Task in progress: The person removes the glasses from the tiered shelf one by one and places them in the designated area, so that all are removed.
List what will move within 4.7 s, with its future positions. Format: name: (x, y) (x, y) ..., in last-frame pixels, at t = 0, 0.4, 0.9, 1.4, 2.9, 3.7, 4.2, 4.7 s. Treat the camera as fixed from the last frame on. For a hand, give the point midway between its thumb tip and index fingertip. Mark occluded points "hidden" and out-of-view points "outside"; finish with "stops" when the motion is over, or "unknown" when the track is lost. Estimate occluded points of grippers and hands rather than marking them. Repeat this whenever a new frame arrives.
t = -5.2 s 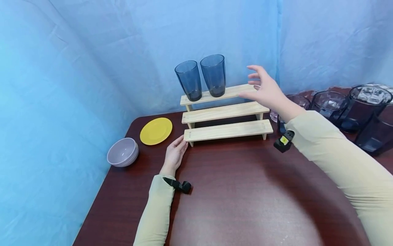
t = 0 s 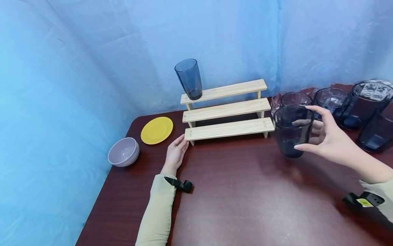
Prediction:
dark blue tumbler glass: (293, 131) (308, 135) (321, 137) (325, 134) (346, 132) stops
right hand: (303, 126) (317, 128) (329, 130) (335, 132) (357, 130) (360, 128) (370, 129) unknown

